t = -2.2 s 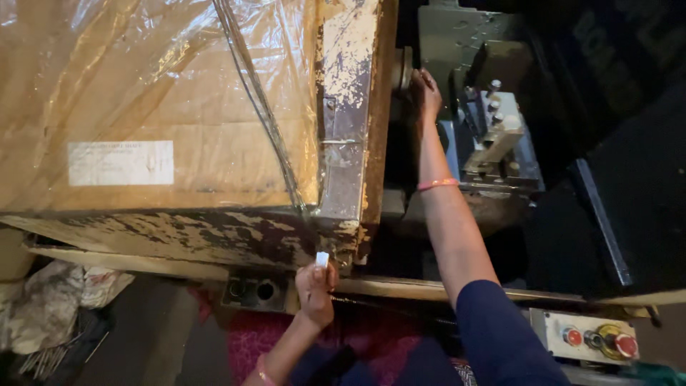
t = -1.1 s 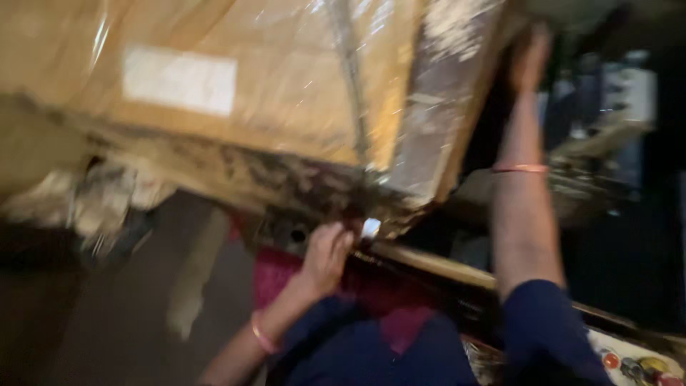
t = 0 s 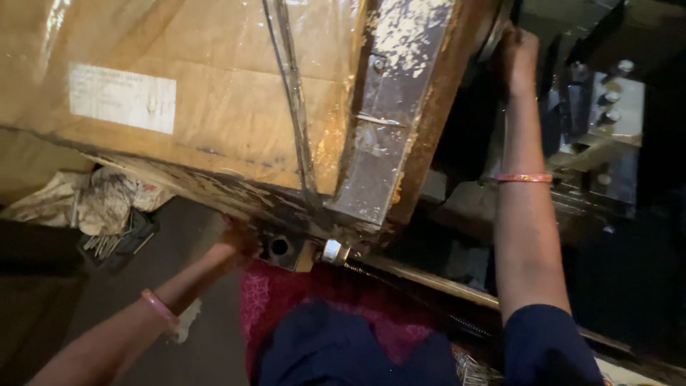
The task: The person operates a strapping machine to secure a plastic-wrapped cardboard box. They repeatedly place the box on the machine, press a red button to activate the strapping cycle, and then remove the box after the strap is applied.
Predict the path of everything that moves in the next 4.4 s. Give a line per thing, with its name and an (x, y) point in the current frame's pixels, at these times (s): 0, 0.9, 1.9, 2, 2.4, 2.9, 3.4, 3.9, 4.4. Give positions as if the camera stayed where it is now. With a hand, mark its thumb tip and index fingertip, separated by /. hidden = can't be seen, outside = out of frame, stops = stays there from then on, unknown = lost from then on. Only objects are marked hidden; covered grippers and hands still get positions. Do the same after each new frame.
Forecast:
sliding machine door topped with plastic-wrapped cardboard: (123, 86) (128, 73) (434, 222) (464, 243) (549, 275) (555, 218) outside stops
thin steel pin: hidden (472, 131) (616, 359) (621, 380) outside outside outside hidden hidden
left hand: (259, 250)/(255, 248) (329, 250)/(336, 231) (497, 363)/(467, 292) (533, 385)/(510, 310) outside/(648, 360) outside (653, 382)/outside (553, 193)/(559, 109) (560, 204)/(570, 115)
right hand: (506, 7)/(496, 31) (473, 94)/(460, 88) (605, 367)/(608, 362) outside/(610, 381) (600, 373)/(608, 377) outside outside outside outside

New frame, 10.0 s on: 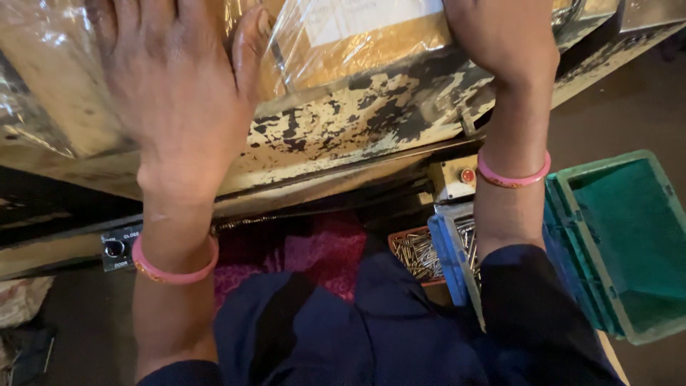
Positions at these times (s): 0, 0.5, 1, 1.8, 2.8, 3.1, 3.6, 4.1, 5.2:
sliding machine door topped with plastic-wrapped cardboard: (370, 13) (370, 13) (370, 13) (370, 13) (370, 13) (370, 13) (309, 78) outside outside
thin steel pin: hidden hidden hidden hidden (500, 248) (492, 244) (507, 231) (517, 166) outside
left hand: (240, 37)/outside (210, 76)/(192, 45) (297, 140)/(267, 74) (456, 220)/(458, 189) (489, 262)/(487, 256) (485, 259)/(480, 253) (502, 119)/(486, 102) (460, 92)/(460, 84) (234, 179)/(245, 182)

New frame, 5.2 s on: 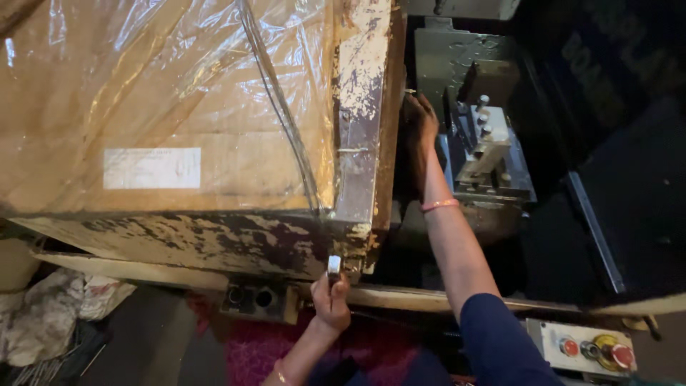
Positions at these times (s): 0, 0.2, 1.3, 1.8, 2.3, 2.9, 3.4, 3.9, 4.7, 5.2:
sliding machine door topped with plastic-wrapped cardboard: (152, 157) (147, 162) (154, 165) (154, 165) (154, 165) (154, 165) (150, 150) (319, 220) (501, 246) (478, 226)
thin steel pin: hidden hidden hidden hidden hidden hidden (442, 176) (541, 311) hidden hidden
black rotary switch knob: (235, 295) (235, 295) (235, 295) (237, 310) (238, 309) stops
left hand: (340, 282)/(344, 285) (338, 288)/(343, 290) (309, 305)/(303, 298) (239, 304)/(236, 307) (215, 295)/(221, 275) (243, 299)/(232, 300) (343, 285)/(318, 263) (398, 326)/(350, 281) (595, 376)/(567, 306) outside
right hand: (411, 87)/(414, 80) (412, 76)/(420, 70) (423, 76)/(417, 92) unknown

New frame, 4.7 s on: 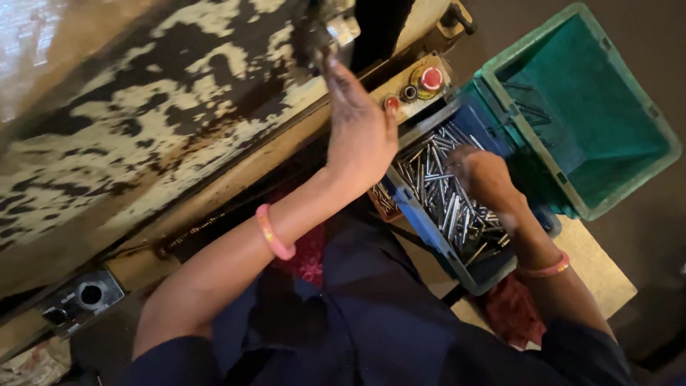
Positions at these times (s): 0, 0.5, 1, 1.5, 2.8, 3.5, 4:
sliding machine door topped with plastic-wrapped cardboard: (118, 59) outside stops
thin steel pin: hidden (429, 148) (337, 125) (245, 141) outside outside outside
left hand: (387, 108)/(329, 61) (426, 158)/(426, 125) (344, 135)/(352, 126) (255, 138)/(259, 129) outside outside outside
right hand: (460, 171)/(451, 166) (437, 143)/(435, 134) (445, 113)/(431, 99) (407, 109)/(392, 97) outside outside outside

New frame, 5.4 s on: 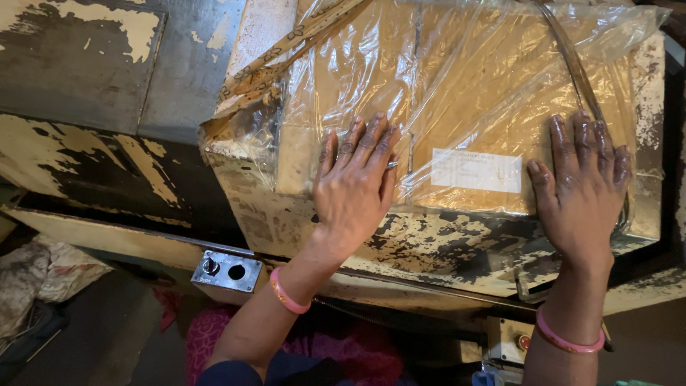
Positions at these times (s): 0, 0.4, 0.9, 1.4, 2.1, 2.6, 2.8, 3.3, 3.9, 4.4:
thin steel pin: (391, 165) (391, 164) (392, 163) (392, 164) (392, 165) (391, 163) (391, 162) (386, 163) (379, 164) (437, 240)
left hand: (393, 165)/(395, 130) (392, 165)/(394, 131) (392, 164)/(394, 128) (393, 164)/(394, 130) (394, 164)/(394, 132) (393, 164)/(393, 129) (393, 163)/(393, 128) (387, 166)/(389, 128) (380, 165)/(383, 132) (449, 231)/(459, 201)
right hand: (535, 160)/(555, 119) (536, 160)/(556, 119) (535, 159)/(556, 118) (535, 160)/(557, 119) (535, 162)/(557, 121) (533, 161)/(555, 118) (533, 161)/(555, 118) (528, 161)/(551, 118) (527, 168)/(553, 127) (504, 235)/(534, 198)

